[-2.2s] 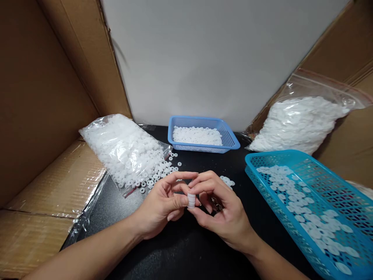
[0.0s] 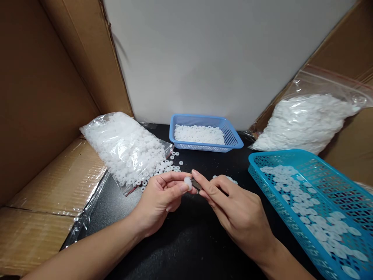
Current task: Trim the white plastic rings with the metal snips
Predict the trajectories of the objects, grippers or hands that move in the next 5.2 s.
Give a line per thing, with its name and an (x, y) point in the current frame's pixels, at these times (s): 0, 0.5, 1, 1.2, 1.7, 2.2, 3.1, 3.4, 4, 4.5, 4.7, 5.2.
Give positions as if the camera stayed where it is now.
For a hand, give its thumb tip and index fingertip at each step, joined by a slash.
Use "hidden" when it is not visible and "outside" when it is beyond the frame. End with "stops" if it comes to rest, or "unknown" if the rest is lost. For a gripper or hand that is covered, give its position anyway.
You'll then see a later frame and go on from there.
metal snips: (198, 186) (198, 187) (199, 188) (199, 189) (212, 173) (220, 194) (222, 204) (211, 182) (197, 186) (198, 188) stops
stack of white plastic rings: (188, 184) (189, 184) (189, 186) (189, 186) (194, 191) (194, 191) (197, 201) (190, 188) (184, 184) (186, 186) stops
stack of white plastic rings: hidden hidden hidden hidden (170, 194) (171, 194) (168, 192) (167, 191) (163, 189) stops
left hand: (194, 181)/(193, 177) (194, 183)/(194, 180) (195, 183)/(195, 181) (196, 185)/(196, 182) (200, 197)/(198, 184) (202, 198)/(197, 187) (205, 205)/(194, 188) (198, 195)/(189, 182) (193, 188)/(183, 181) (194, 192)/(183, 185) stops
right hand: (205, 189)/(191, 172) (207, 190)/(190, 171) (208, 191)/(190, 173) (209, 190)/(191, 174) (213, 178)/(201, 161) (194, 203)/(198, 180) (200, 196)/(200, 204) (207, 189)/(196, 165) (206, 192)/(193, 172) (204, 193)/(190, 173) stops

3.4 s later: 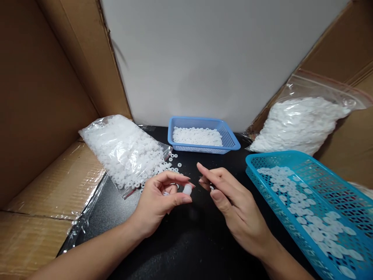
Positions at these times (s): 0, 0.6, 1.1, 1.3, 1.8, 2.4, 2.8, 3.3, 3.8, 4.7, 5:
metal snips: (209, 184) (195, 188) (196, 190) (196, 191) (197, 192) (198, 191) (211, 180) (213, 185) (209, 187) stops
stack of white plastic rings: (188, 190) (183, 186) (184, 188) (184, 188) (185, 189) (185, 190) (187, 191) (193, 198) (194, 201) stops
stack of white plastic rings: (166, 193) (162, 191) (162, 192) (162, 193) (162, 193) (163, 193) (164, 193) (168, 199) (169, 204) stops
left hand: (196, 197)/(187, 184) (191, 190)/(181, 183) (192, 194)/(181, 187) (192, 192)/(182, 187) (192, 193)/(183, 188) (194, 194)/(185, 190) (195, 200)/(182, 167) (199, 210)/(188, 164) (200, 212)/(193, 170) (196, 207)/(190, 164) (196, 210)/(187, 164)
right hand: (205, 191)/(194, 167) (204, 194)/(190, 174) (202, 194)/(188, 175) (202, 194)/(188, 178) (203, 195)/(187, 176) (205, 195)/(189, 180) (212, 181)/(198, 169) (199, 188)/(193, 195) (193, 198)/(190, 204) (195, 196)/(191, 195) (193, 200)/(192, 199)

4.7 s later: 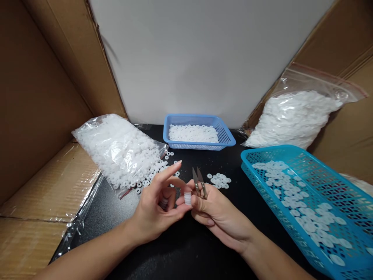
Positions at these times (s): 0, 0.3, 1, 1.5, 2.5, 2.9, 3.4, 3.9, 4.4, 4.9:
metal snips: (199, 184) (200, 185) (201, 183) (203, 183) (211, 182) (212, 182) (214, 186) (206, 187) (207, 203) (207, 187)
stack of white plastic rings: (188, 198) (188, 199) (188, 197) (187, 198) (188, 196) (187, 197) (183, 189) (186, 196) (190, 202) (185, 195)
stack of white plastic rings: (163, 204) (164, 204) (164, 204) (162, 204) (162, 199) (162, 200) (160, 197) (162, 205) (161, 200) (160, 197)
left hand: (189, 205)/(182, 163) (189, 208)/(179, 163) (187, 205)/(181, 161) (187, 204)/(179, 162) (187, 204)/(175, 155) (187, 203)/(176, 157) (184, 195)/(173, 156) (185, 203)/(177, 169) (195, 205)/(189, 167) (191, 205)/(187, 179)
right hand: (187, 195)/(185, 193) (185, 199)/(186, 197) (187, 199)/(187, 196) (186, 192)/(185, 193) (193, 180)/(184, 192) (195, 179)/(181, 193) (200, 184)/(188, 172) (180, 191)/(184, 192) (189, 195)/(181, 200) (207, 193)/(197, 163)

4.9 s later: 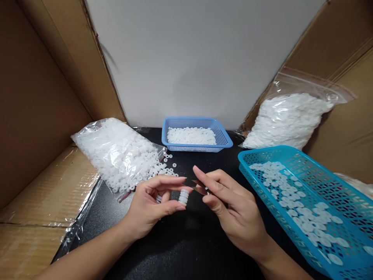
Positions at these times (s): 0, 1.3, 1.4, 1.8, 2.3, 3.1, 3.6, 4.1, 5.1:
metal snips: (204, 188) (190, 193) (190, 193) (191, 193) (191, 193) (198, 188) (194, 192) (194, 191) (184, 173)
left hand: (189, 207)/(185, 181) (184, 199)/(179, 185) (185, 199)/(179, 185) (184, 200)/(179, 186) (186, 201)/(181, 187) (189, 208)/(187, 187) (188, 205)/(182, 186) (187, 203)/(182, 186) (180, 187)/(177, 168)
right hand: (204, 194)/(194, 165) (198, 195)/(185, 177) (198, 195)/(184, 177) (197, 195)/(183, 182) (199, 194)/(184, 183) (205, 189)/(191, 173) (203, 192)/(184, 180) (201, 194)/(183, 181) (175, 171)/(176, 178)

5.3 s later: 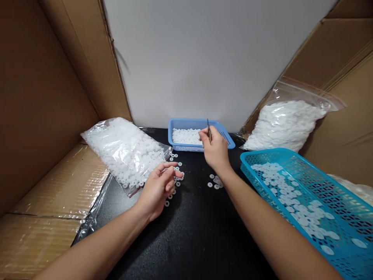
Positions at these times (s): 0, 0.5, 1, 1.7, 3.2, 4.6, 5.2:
metal snips: (209, 131) (187, 184) (179, 200) (184, 202) (208, 204) (215, 202) (211, 202)
stack of white plastic rings: hidden (171, 184) (170, 186) (168, 189) (191, 189) (196, 196) (198, 190)
left hand: (177, 165)/(178, 163) (165, 162)/(179, 162) (167, 162)/(183, 162) (163, 162)/(185, 162) (195, 184)/(193, 172) (200, 193)/(199, 173) (203, 199)/(200, 180)
right hand: (198, 134)/(198, 138) (178, 179)/(170, 176) (175, 191)/(169, 192) (174, 194)/(168, 198) (189, 197)/(194, 172) (192, 197)/(194, 192) (197, 195)/(198, 186)

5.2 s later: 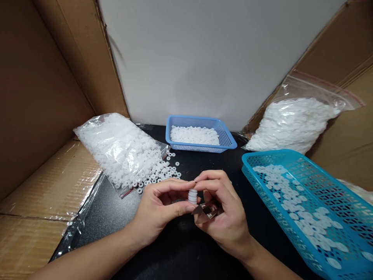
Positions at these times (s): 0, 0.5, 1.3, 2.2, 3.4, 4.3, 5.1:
metal snips: (207, 210) (208, 204) (193, 190) (192, 192) (194, 192) (201, 188) (212, 178)
stack of white plastic rings: (192, 197) (188, 192) (182, 188) (183, 190) (184, 191) (186, 190) (189, 194)
left hand: (197, 207)/(195, 186) (192, 200)/(189, 185) (189, 192)/(179, 181) (190, 194)/(181, 185) (190, 193)/(184, 185) (192, 198)/(185, 172) (195, 204)/(189, 185)
right hand: (192, 201)/(193, 192) (196, 198)/(193, 178) (202, 194)/(192, 172) (201, 195)/(192, 175) (202, 197)/(188, 180) (210, 190)/(194, 174) (209, 181)/(198, 168)

